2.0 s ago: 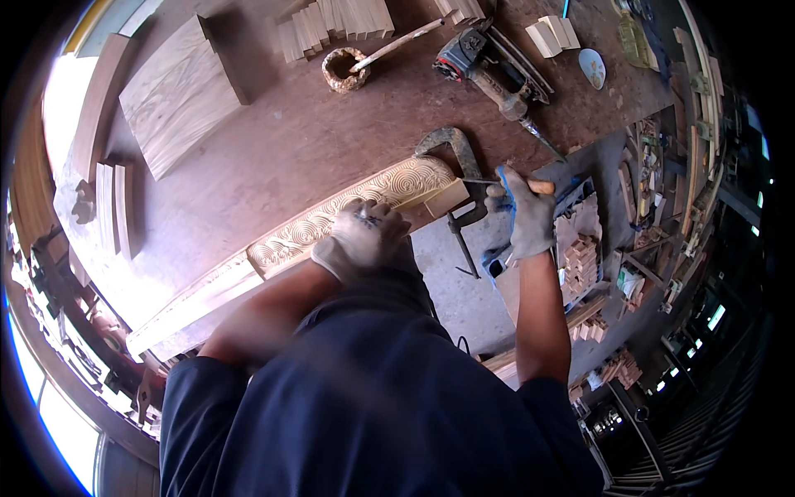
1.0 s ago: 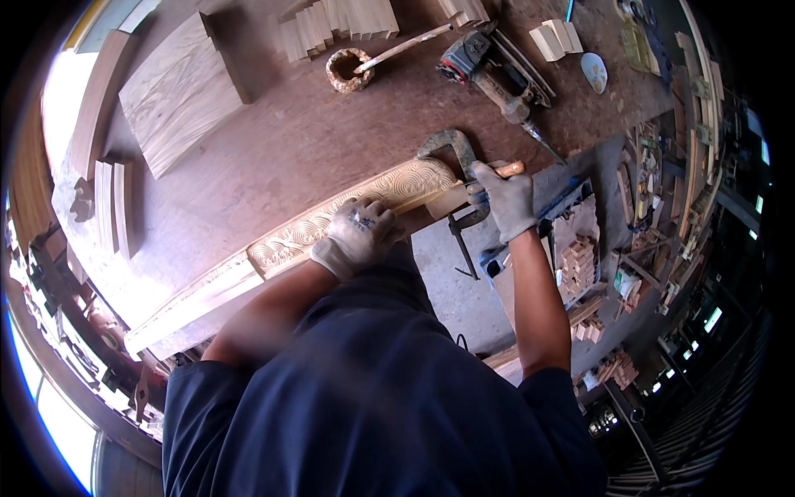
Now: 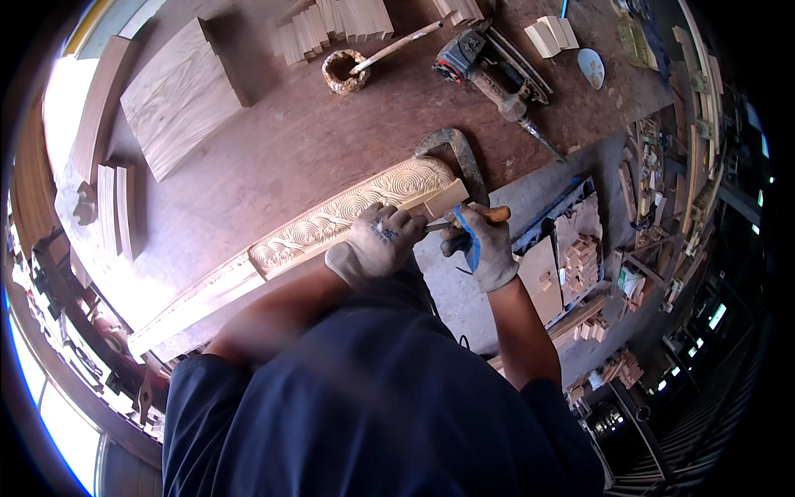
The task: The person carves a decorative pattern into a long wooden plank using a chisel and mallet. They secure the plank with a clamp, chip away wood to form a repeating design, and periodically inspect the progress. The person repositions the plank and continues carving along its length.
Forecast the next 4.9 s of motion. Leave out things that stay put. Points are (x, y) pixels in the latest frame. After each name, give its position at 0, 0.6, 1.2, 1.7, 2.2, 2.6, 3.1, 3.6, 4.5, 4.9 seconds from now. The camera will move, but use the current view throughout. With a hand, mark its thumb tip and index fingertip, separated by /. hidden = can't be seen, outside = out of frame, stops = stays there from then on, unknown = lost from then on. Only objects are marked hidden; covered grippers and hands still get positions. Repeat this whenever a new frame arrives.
wooden-handled chisel: (470, 220) (493, 170) (486, 171) (471, 218) (479, 174) (467, 174) (465, 154) (441, 143) (427, 141) (432, 142)
left hand: (415, 239)/(423, 222) (398, 232)/(399, 210) (397, 228)/(400, 205) (410, 240)/(418, 225) (400, 226)/(401, 212) (396, 229)/(399, 207) (404, 232)/(408, 212) (403, 232)/(407, 213) (403, 236)/(394, 228) (404, 233)/(392, 226)
right hand: (462, 208)/(453, 217) (474, 155)/(477, 167) (470, 160)/(470, 167) (455, 214)/(449, 216) (465, 167)/(470, 172) (452, 170)/(467, 175) (446, 155)/(470, 164) (427, 156)/(454, 155) (422, 154)/(440, 147) (423, 155)/(445, 150)

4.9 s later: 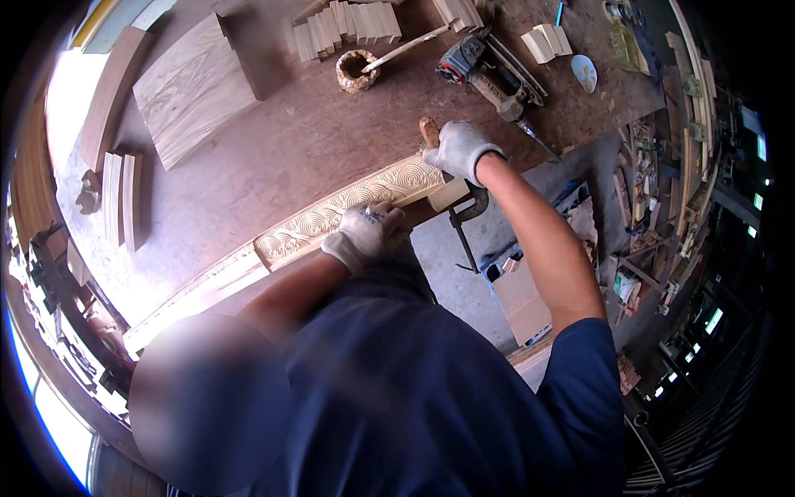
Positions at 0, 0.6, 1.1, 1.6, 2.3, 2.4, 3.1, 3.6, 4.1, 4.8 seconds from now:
wooden-handled chisel: (434, 142) (468, 208) (492, 166) (489, 169) (481, 156) (479, 172) (488, 167) (483, 164) (470, 206) (480, 168)
left hand: (406, 228)/(395, 221) (419, 235)/(419, 227) (410, 234)/(397, 231) (405, 238)/(410, 223) (411, 233)/(408, 219) (413, 232)/(413, 210) (406, 229)/(410, 210) (409, 224)/(409, 208) (411, 238)/(413, 211) (407, 232)/(409, 214)
right hand: (425, 153)/(445, 149) (453, 195)/(454, 211) (476, 153)/(475, 170) (474, 158)/(476, 172) (477, 136)/(475, 158) (473, 151)/(466, 174) (476, 152)/(477, 168) (469, 149)/(475, 168) (460, 192)/(452, 208) (463, 163)/(466, 172)

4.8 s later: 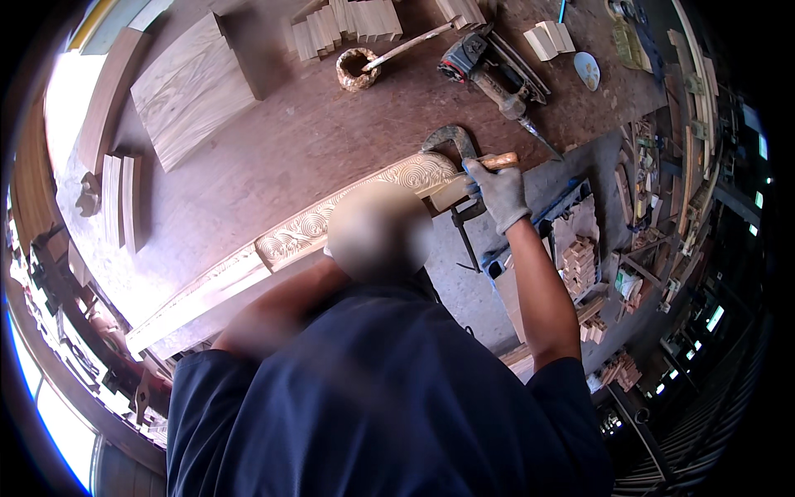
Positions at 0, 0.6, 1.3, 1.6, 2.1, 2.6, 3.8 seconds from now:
wooden-handled chisel: (482, 166) (480, 167) (496, 165) (477, 162) (442, 143) (459, 202) (469, 151)
left hand: (408, 231)/(410, 214) (412, 233)/(405, 220) (407, 240)/(405, 234) (405, 239)/(403, 233) (410, 232)/(408, 222) (421, 239)/(415, 229) (407, 236)/(406, 228)
right hand: (465, 162)/(468, 170) (471, 155)/(469, 168) (478, 160)/(478, 169) (461, 162)/(466, 170) (438, 161)/(453, 158) (441, 204)/(446, 214) (460, 159)/(472, 158)

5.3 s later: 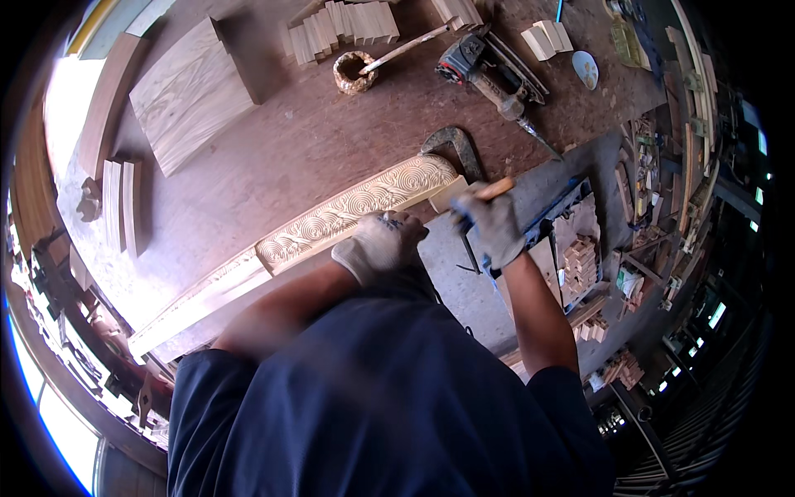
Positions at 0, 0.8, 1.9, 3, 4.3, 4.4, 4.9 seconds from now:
wooden-handled chisel: (475, 199) (477, 164) (485, 157) (485, 157) (498, 165) (475, 184) (505, 168)
left hand: (416, 239)/(414, 230) (404, 236)/(401, 227) (402, 227)/(406, 204) (358, 239)/(354, 208) (361, 228)/(359, 212) (380, 233)/(378, 213) (391, 248)/(388, 238)
right hand: (460, 194)/(459, 202) (465, 163)/(472, 165) (468, 146)/(471, 161) (470, 148)/(472, 163) (478, 157)/(475, 168) (462, 177)/(457, 187) (491, 154)/(484, 167)

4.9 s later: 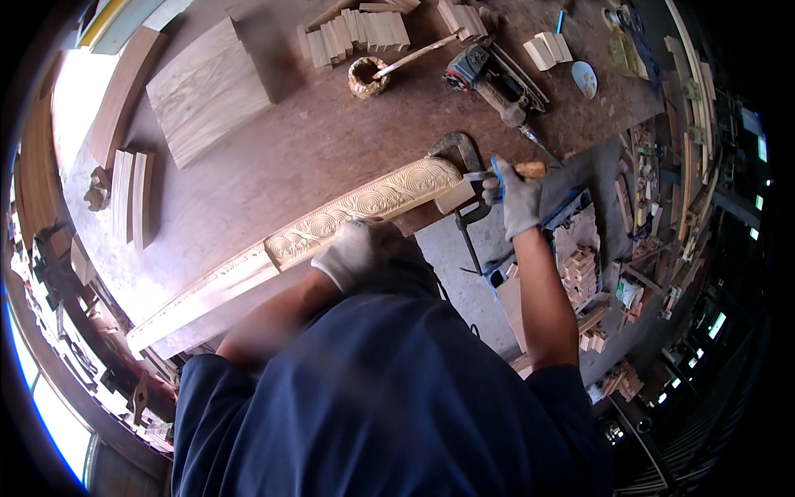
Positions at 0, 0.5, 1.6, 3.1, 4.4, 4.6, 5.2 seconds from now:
wooden-handled chisel: (507, 173) (496, 164) (501, 163) (440, 177) (290, 114) stops
left hand: (397, 248)/(394, 239) (392, 242)/(387, 236) (391, 243)/(385, 234) (400, 201)/(398, 192) (356, 265)/(344, 211) (379, 275)/(387, 248) (429, 381)/(446, 335)
right hand: (494, 159)/(487, 172) (483, 155)/(482, 167) (488, 152)/(486, 164) (441, 159)/(437, 171) (337, 288)/(352, 266) (359, 331)/(382, 288) (435, 276)/(422, 256)

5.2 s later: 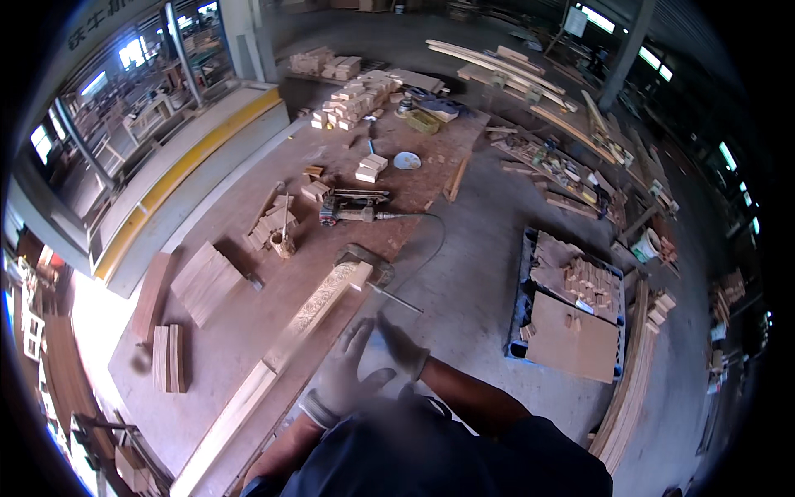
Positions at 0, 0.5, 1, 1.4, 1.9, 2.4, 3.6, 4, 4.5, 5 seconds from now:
long carved wooden plank with attached C-clamp: (287, 345) (287, 345) (287, 345) (280, 354) (285, 357) (284, 365) (284, 369) (289, 361) (297, 361) (353, 382)
left hand: (388, 376)/(370, 327) (287, 386)/(267, 356) (274, 410)/(248, 385) (268, 413)/(244, 385) (263, 421)/(244, 389) (257, 423)/(240, 387) (263, 426)/(260, 405) (259, 426)/(259, 410) (222, 418)/(217, 425) (255, 416)/(246, 426)
right hand: (374, 324)/(361, 319) (304, 377)/(308, 376) (332, 372)/(332, 372) (328, 360)/(333, 369) (319, 330)/(321, 341) (325, 339)/(321, 346) (319, 367)/(315, 360) (313, 360)/(306, 360) (327, 351)/(309, 360) (385, 365)/(378, 365)

